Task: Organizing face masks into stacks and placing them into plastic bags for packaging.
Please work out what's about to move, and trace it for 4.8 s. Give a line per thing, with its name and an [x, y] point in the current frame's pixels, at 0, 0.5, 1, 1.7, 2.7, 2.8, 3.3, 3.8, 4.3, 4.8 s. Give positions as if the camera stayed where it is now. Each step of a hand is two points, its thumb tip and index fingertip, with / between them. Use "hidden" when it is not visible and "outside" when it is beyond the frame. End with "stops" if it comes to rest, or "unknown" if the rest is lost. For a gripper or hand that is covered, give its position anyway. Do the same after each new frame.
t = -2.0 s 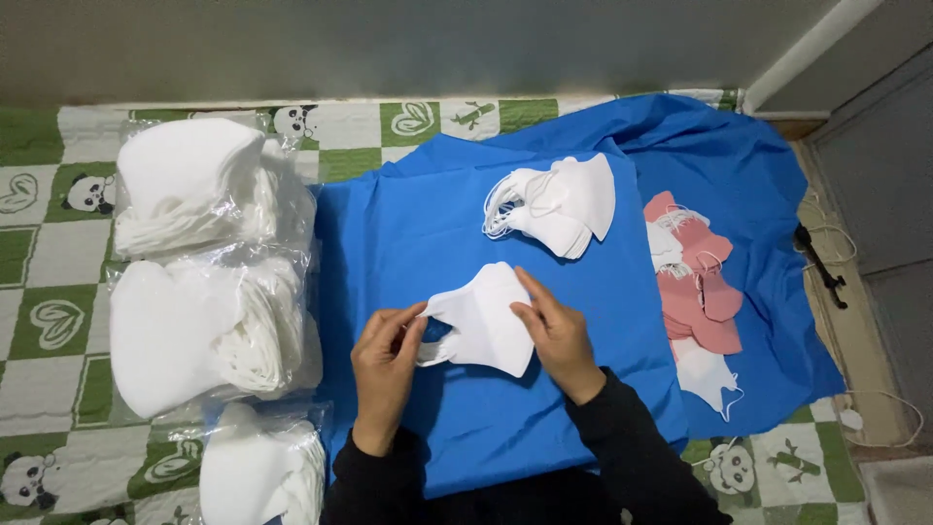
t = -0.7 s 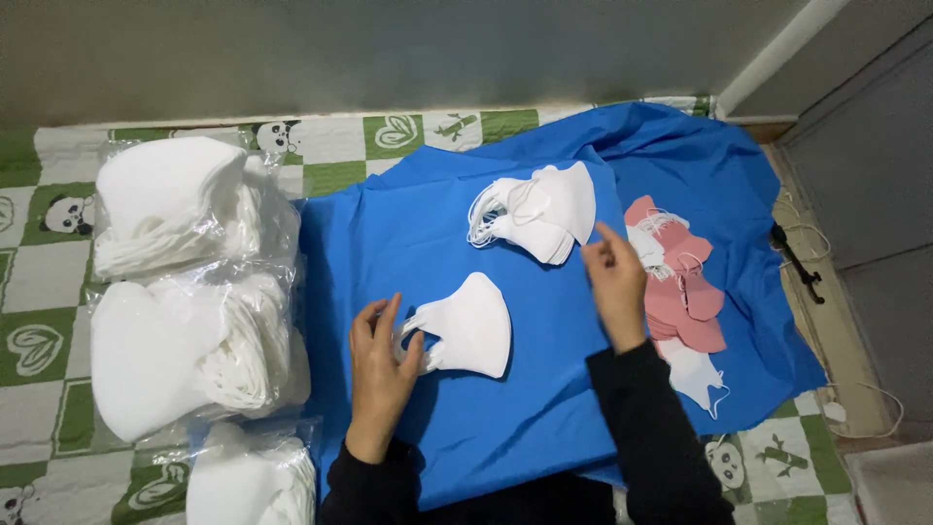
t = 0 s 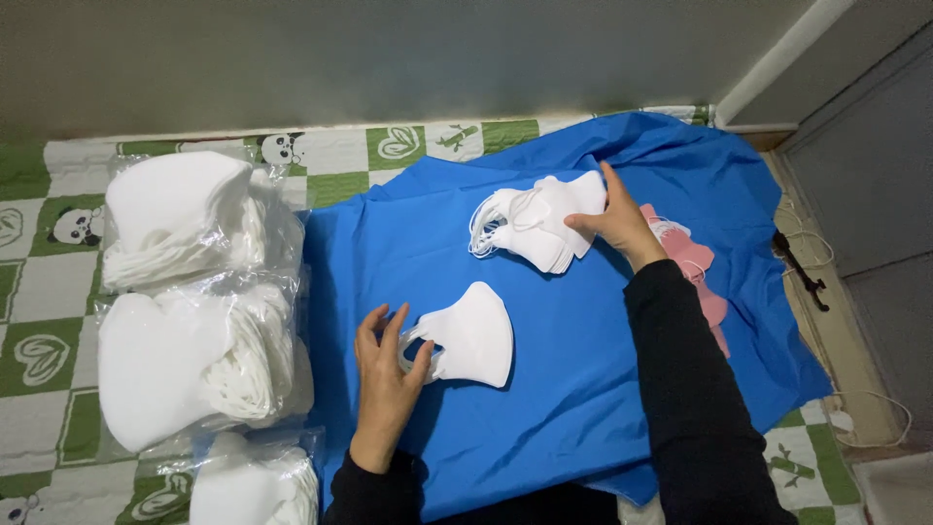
white face mask: [574, 206] [597, 235] [484, 331] [466, 333] hidden hidden hidden hidden hidden hidden
white face mask: hidden hidden hidden hidden [533, 220] [533, 220] [529, 218] [529, 219] [537, 250] [475, 325]
left hand: [433, 347]/[409, 308] [435, 343]/[413, 309] [434, 346]/[427, 313] [412, 345]/[418, 322] [413, 349]/[389, 294] [416, 349]/[391, 298] [433, 342]/[405, 306] [435, 342]/[408, 308] [439, 345]/[412, 306] [426, 341]/[416, 315]
right hand: [570, 224]/[603, 165] [624, 248]/[639, 200] [523, 333]/[526, 284] [497, 331]/[491, 296] [561, 267]/[567, 242] [561, 247]/[577, 216] [542, 236]/[570, 193] [543, 239]/[566, 196] [567, 264]/[570, 245] [519, 318]/[516, 299]

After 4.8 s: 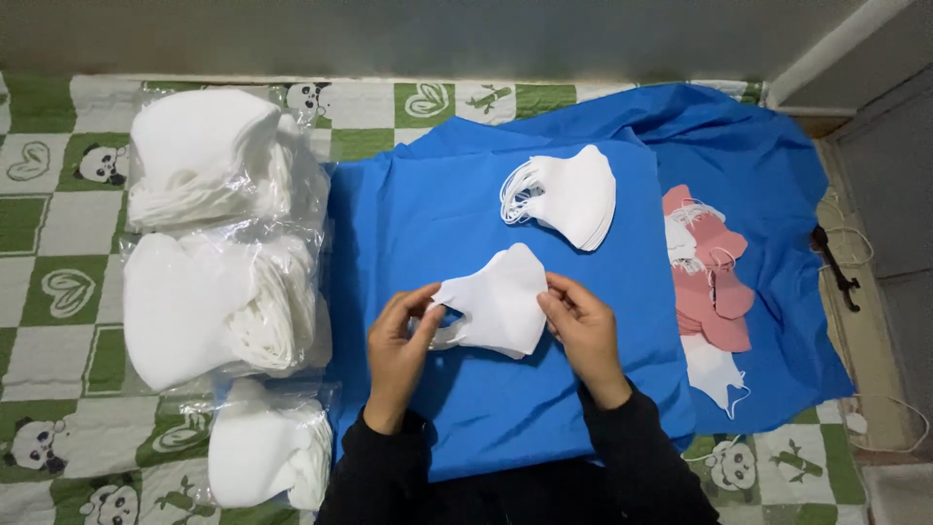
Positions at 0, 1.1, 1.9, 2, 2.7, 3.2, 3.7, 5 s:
stack of white face masks: [488, 321] [488, 321] [488, 321] [488, 321] [488, 321] [488, 321] [488, 321] [512, 311]
white face mask: [574, 194] [574, 194] [570, 199] [570, 198] [583, 211] [502, 306] [485, 305] hidden
left hand: [448, 310]/[440, 284] [434, 311]/[437, 287] [442, 318]/[433, 274] [442, 320]/[436, 274] [455, 313]/[435, 271] [446, 320]/[439, 290] [427, 311]/[432, 293] [478, 340]/[480, 307]
right hand: [543, 296]/[541, 276] [528, 307]/[506, 285] [580, 214]/[621, 179] [579, 213]/[619, 179] [625, 225]/[629, 202] [543, 313]/[545, 286] [525, 306]/[528, 275] [514, 335]/[545, 268]

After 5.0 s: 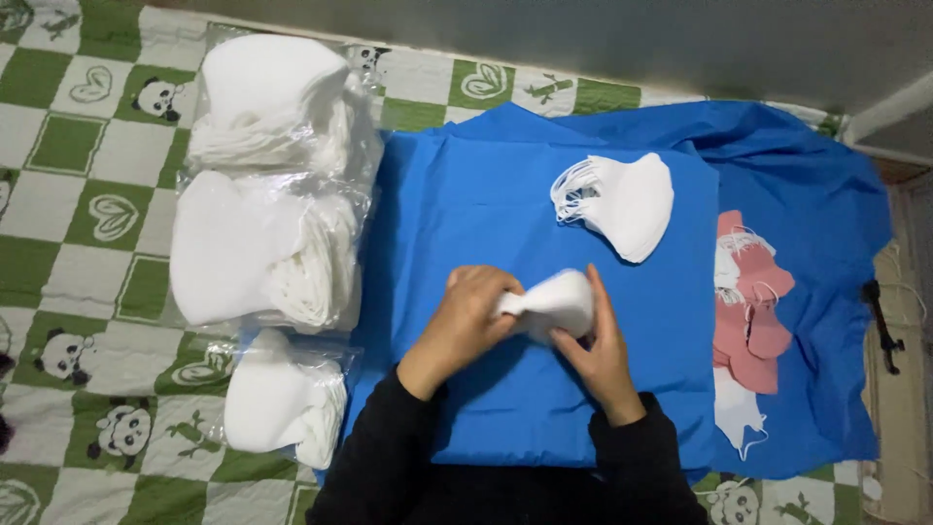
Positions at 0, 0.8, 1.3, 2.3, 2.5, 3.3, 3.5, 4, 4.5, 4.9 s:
clear plastic bag: hidden hidden hidden hidden hidden hidden hidden hidden [636, 522] [698, 515]
left hand: [512, 328]/[521, 295] [535, 313]/[540, 291] [549, 330]/[543, 262] [560, 319]/[551, 286] [562, 320]/[554, 297] [478, 313]/[479, 285] [484, 312]/[477, 288] [481, 283]/[466, 277] [461, 263]/[451, 261] [456, 259]/[445, 258]
right hand: [549, 329]/[590, 267] [559, 326]/[598, 276] [558, 332]/[603, 275] [552, 336]/[583, 277] [557, 334]/[599, 284] [553, 316]/[598, 267] [554, 313]/[594, 268] [709, 483]/[747, 464] [645, 493]/[682, 485] outside/[754, 501]

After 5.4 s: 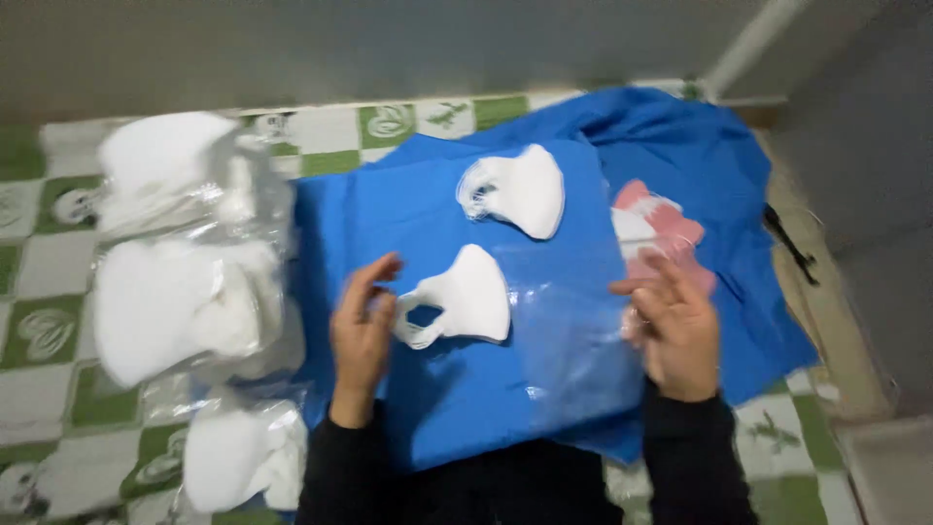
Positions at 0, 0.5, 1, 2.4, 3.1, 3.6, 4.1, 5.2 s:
stack of white face masks: [465, 299] [465, 299] [465, 299] [464, 308] [461, 309] [484, 309] [529, 313] [437, 344]
clear plastic bag: [574, 343] [458, 291] [506, 305] [404, 234] [401, 220] [391, 230] [409, 240] [433, 252]
left hand: [396, 294]/[396, 256] [406, 264]/[376, 220] [426, 275]/[412, 233] [376, 275]/[307, 254] [366, 270]/[367, 233] [376, 276]/[375, 254] [427, 287]/[412, 258] [424, 291]/[422, 283]
right hand: [642, 293]/[652, 253] [525, 278]/[527, 230] [539, 269]/[522, 237] [478, 317]/[516, 269] [472, 318]/[503, 279] [502, 320]/[513, 296] [552, 316]/[556, 294] [454, 342]/[433, 328]

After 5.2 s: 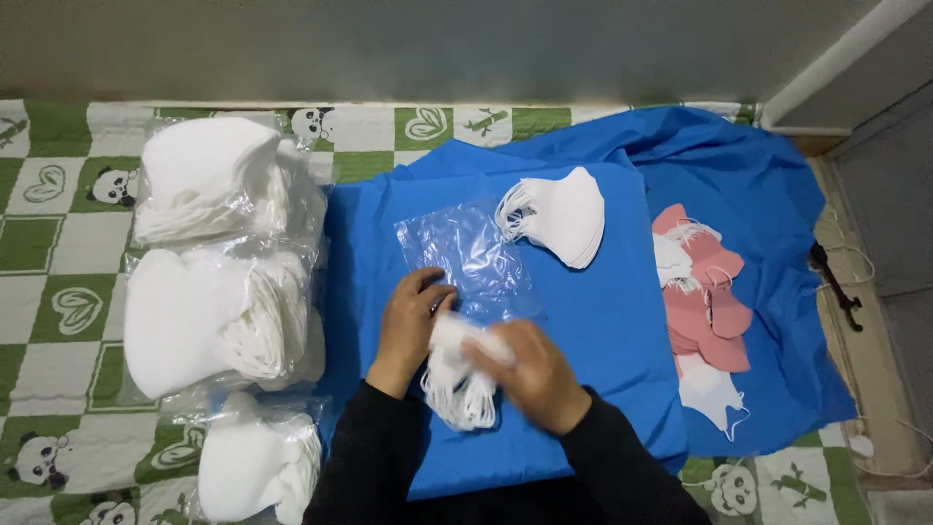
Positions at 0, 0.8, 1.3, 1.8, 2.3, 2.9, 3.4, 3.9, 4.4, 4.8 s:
stack of white face masks: [464, 362] [475, 339] [480, 338] [481, 337] [486, 327] [485, 323] [481, 319] [481, 305] [477, 294] [476, 276]
clear plastic bag: [466, 262] [463, 257] [459, 252] [459, 252] [466, 251] [466, 251] [464, 257] [462, 251] [460, 248] [456, 244]
left hand: [453, 301]/[453, 293] [454, 299]/[457, 291] [454, 289]/[452, 285] [455, 286]/[454, 284] [447, 301]/[444, 296] [438, 298]/[435, 293] stops
right hand: [481, 361]/[462, 346] [498, 335]/[494, 287] [497, 336]/[476, 310] [502, 328]/[475, 313] [505, 349]/[489, 309] [502, 353]/[473, 314] [485, 374]/[474, 311] [495, 325]/[472, 294] [485, 313]/[460, 285] [478, 299]/[456, 262]

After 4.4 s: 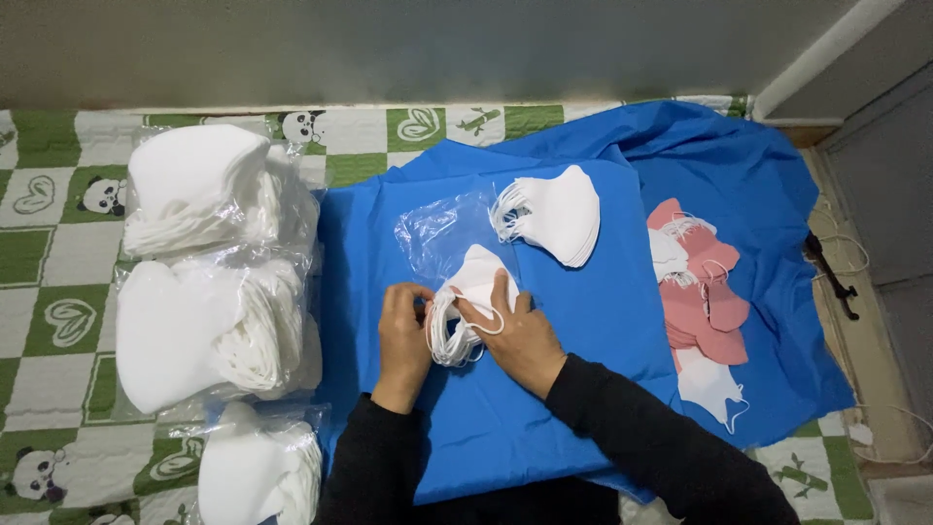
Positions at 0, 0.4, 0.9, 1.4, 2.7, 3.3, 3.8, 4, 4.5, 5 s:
stack of white face masks: [472, 295] [471, 276] [472, 276] [470, 278] [478, 279] stops
left hand: [430, 303]/[431, 301] [435, 307]/[441, 310] [430, 312]/[432, 314] [448, 318]/[460, 301] [477, 338]/[468, 285] [479, 319]/[479, 286] [492, 318]/[482, 281] [480, 310]/[480, 282] stops
right hand: [481, 314]/[456, 286] [473, 300]/[451, 263] [469, 293]/[460, 259] [479, 300]/[495, 277] [504, 308]/[485, 276] [507, 318]/[497, 289] [500, 318]/[498, 286] [495, 317]/[494, 286] [511, 323]/[525, 297] [481, 366]/[480, 317]

